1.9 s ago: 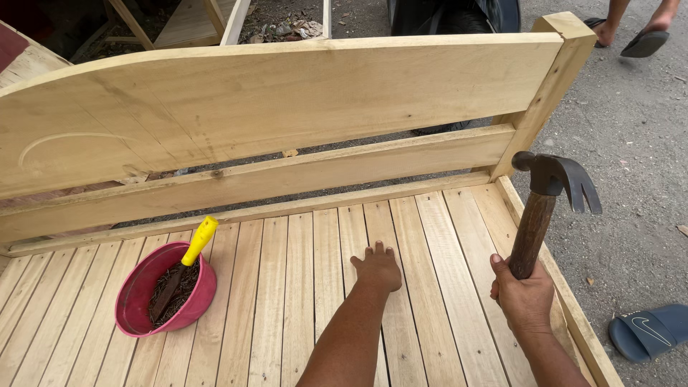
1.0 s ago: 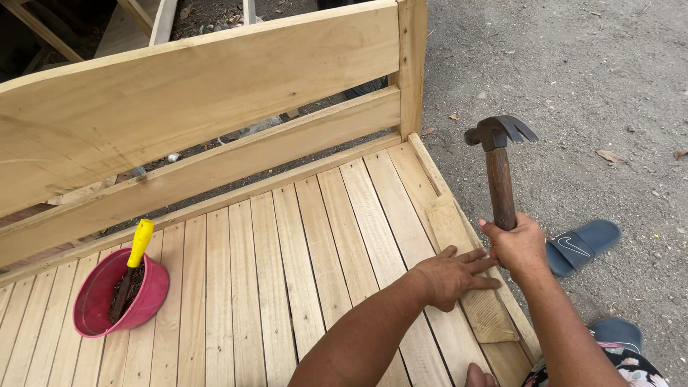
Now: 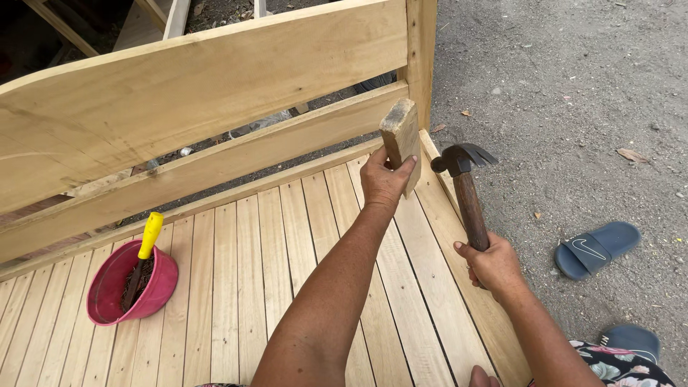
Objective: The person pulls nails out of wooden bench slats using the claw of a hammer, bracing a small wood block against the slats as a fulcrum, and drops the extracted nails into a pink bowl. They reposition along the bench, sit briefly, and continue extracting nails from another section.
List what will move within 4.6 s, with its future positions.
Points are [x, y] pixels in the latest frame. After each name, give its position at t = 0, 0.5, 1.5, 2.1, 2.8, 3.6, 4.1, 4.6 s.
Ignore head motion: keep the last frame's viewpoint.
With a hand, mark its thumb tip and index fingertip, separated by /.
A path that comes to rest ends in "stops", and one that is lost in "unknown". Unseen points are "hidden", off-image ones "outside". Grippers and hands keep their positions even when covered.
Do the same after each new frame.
claw hammer with wooden handle: [467, 199] [446, 201] [479, 141] [480, 135] [504, 165] [411, 170] [411, 164] [410, 164]
small wood block: [402, 145] [394, 151] [410, 146] [421, 145] [427, 141] [415, 143] [406, 145] [405, 147]
left hand: [416, 160]/[399, 143] [428, 167]/[394, 130] [440, 166]/[409, 123] [444, 172]/[413, 126] [445, 159]/[437, 93] [446, 125]/[432, 94] [460, 129]/[447, 96] [463, 132]/[453, 99]
right hand: [455, 246]/[468, 253] [445, 253]/[459, 258] [466, 209]/[479, 213] [475, 212]/[493, 219] [478, 236]/[488, 238] [414, 229]/[430, 229] [402, 206]/[413, 214] [402, 202]/[414, 210]

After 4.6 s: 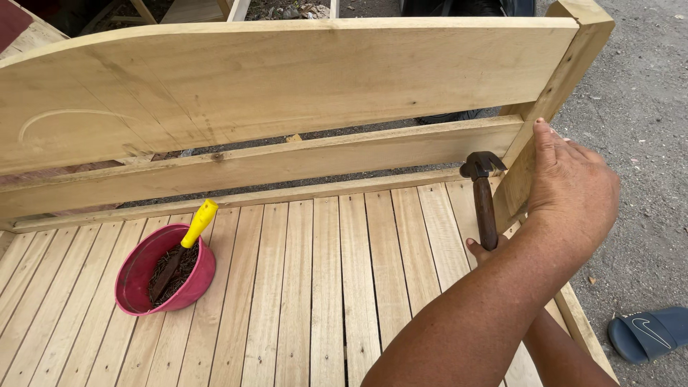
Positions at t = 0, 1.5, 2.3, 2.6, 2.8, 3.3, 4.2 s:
claw hammer with wooden handle: [484, 202] [462, 236] [473, 261] [477, 250] [472, 200] [466, 197] [456, 206]
small wood block: [514, 191] [616, 172] [360, 235] [360, 235] [360, 237] [361, 240] [367, 237]
left hand: [582, 187]/[575, 149] [624, 203]/[620, 166] [365, 245]/[374, 220] [399, 260]/[400, 228] [399, 263]/[401, 229] [402, 272]/[403, 233] [410, 274]/[407, 231]
right hand: [468, 241]/[476, 252] [461, 292]/[477, 282] [477, 301]/[485, 292] [474, 276]/[487, 282] [468, 229]/[479, 235] [466, 212]/[475, 225] [451, 214]/[463, 231]

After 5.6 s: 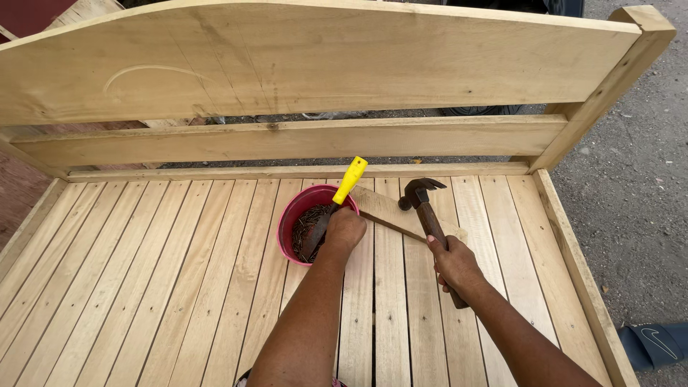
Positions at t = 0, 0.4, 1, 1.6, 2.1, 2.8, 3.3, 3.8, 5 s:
claw hammer with wooden handle: [430, 226] [498, 243] [503, 246] [503, 244] [504, 244] [493, 243] [494, 227] [494, 228] [483, 213]
pink bowl of nails: [318, 225] [356, 224] stops
small nail: hidden hidden hidden hidden [362, 208] [417, 182] [442, 184] [443, 186] [449, 190]
left hand: [355, 220]/[355, 222] [370, 233]/[371, 236] [359, 239]/[369, 212] [357, 231]/[365, 230] [363, 208]/[369, 206] [426, 182]/[427, 179] [447, 185]/[444, 184] [446, 184]/[446, 183] [450, 192]/[448, 189]
right hand: [430, 238]/[434, 255] [489, 256]/[502, 270] [489, 275]/[502, 274] [490, 274]/[505, 271] [491, 275]/[504, 272] [480, 267]/[496, 271] [487, 255]/[500, 260] [488, 258]/[502, 263] [476, 241]/[489, 244]

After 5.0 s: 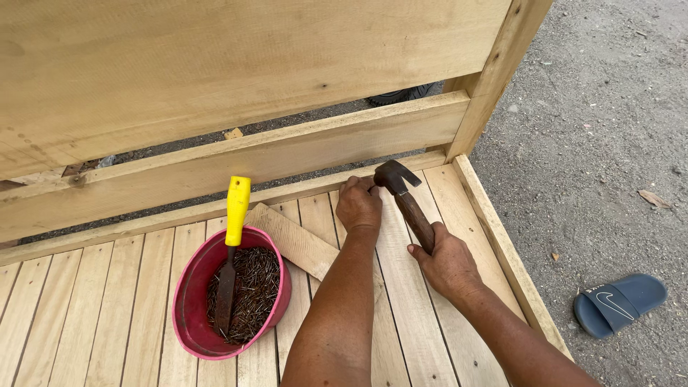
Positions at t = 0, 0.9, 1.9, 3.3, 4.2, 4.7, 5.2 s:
claw hammer with wooden handle: [412, 212] [415, 198] [417, 196] [416, 185] [419, 180] [409, 216] [407, 260]
small wood block: [312, 255] [312, 255] [312, 255] [312, 255] [312, 255] [322, 259] [323, 289]
left hand: [377, 190]/[374, 186] [378, 243]/[355, 216] [377, 239]/[356, 213] [379, 241]/[357, 214] [378, 242]/[357, 215] [383, 257]/[357, 220] [381, 331]/[376, 280]
right hand: [410, 248]/[425, 246] [410, 231]/[427, 232] [414, 226]/[434, 229] [412, 200]/[430, 209] [425, 203]/[430, 221] [408, 230]/[428, 245] [404, 274]/[422, 289]

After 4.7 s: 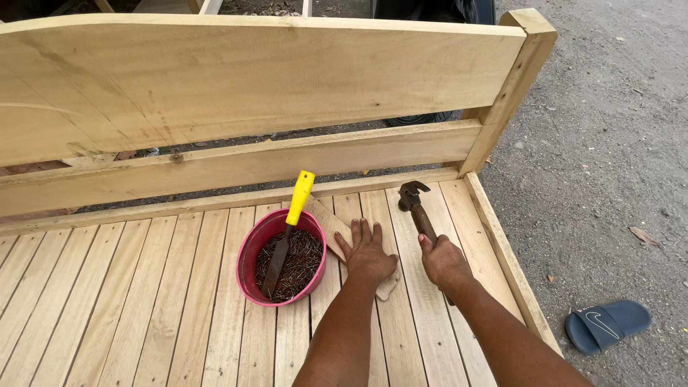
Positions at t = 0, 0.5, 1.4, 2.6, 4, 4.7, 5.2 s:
claw hammer with wooden handle: [423, 224] [419, 260] [400, 272] [387, 260] stops
small wood block: [350, 245] [347, 271] [353, 285] [350, 292] stops
left hand: [396, 258]/[376, 224] [390, 322]/[388, 279] [358, 287]/[351, 240] [329, 275]/[330, 249] [328, 276]/[327, 271] [290, 252]/[292, 234] [280, 251]/[282, 229]
right hand: [421, 234]/[437, 251] [415, 271]/[430, 288] [396, 280]/[406, 295] [383, 270]/[399, 287] [383, 273]/[399, 287] stops

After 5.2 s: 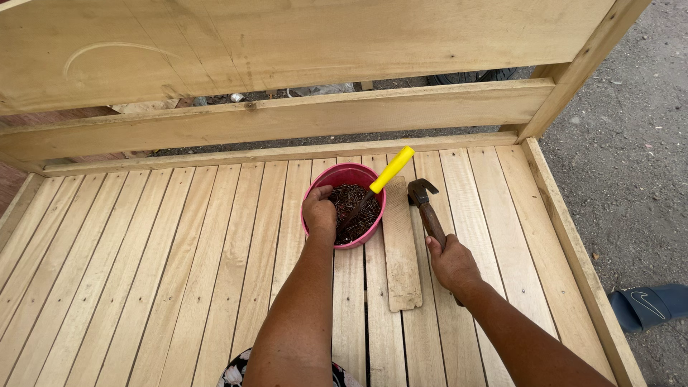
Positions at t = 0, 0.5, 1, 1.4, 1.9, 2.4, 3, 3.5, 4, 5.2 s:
claw hammer with wooden handle: [430, 223] [428, 222] [429, 225] [432, 230] [431, 228] [432, 229] [433, 231] [436, 234] [440, 232] [581, 190]
pink bowl of nails: [345, 205] [345, 205] [345, 205] [345, 205] [345, 205] [345, 205] [345, 205] [345, 205] [342, 204] [481, 200]
chisel with yellow handle: [372, 192] [372, 192] [372, 192] [384, 214] [338, 156] [385, 239] [376, 253] stops
left hand: [327, 208]/[329, 188] [335, 210]/[351, 200] [350, 207]/[332, 190] [386, 208]/[378, 196] [344, 143]/[349, 145] [386, 226]/[389, 231] [386, 245]/[370, 239] [378, 220]/[377, 221] [333, 227]/[332, 228] [459, 199]/[419, 205]
right hand: [430, 238]/[442, 252] [426, 237]/[439, 254] [428, 237]/[441, 253] [431, 241]/[443, 257] [432, 241]/[444, 257] [433, 242]/[444, 256] [434, 241]/[443, 258] [435, 242]/[446, 260] [439, 234]/[439, 260] [555, 185]/[555, 206]

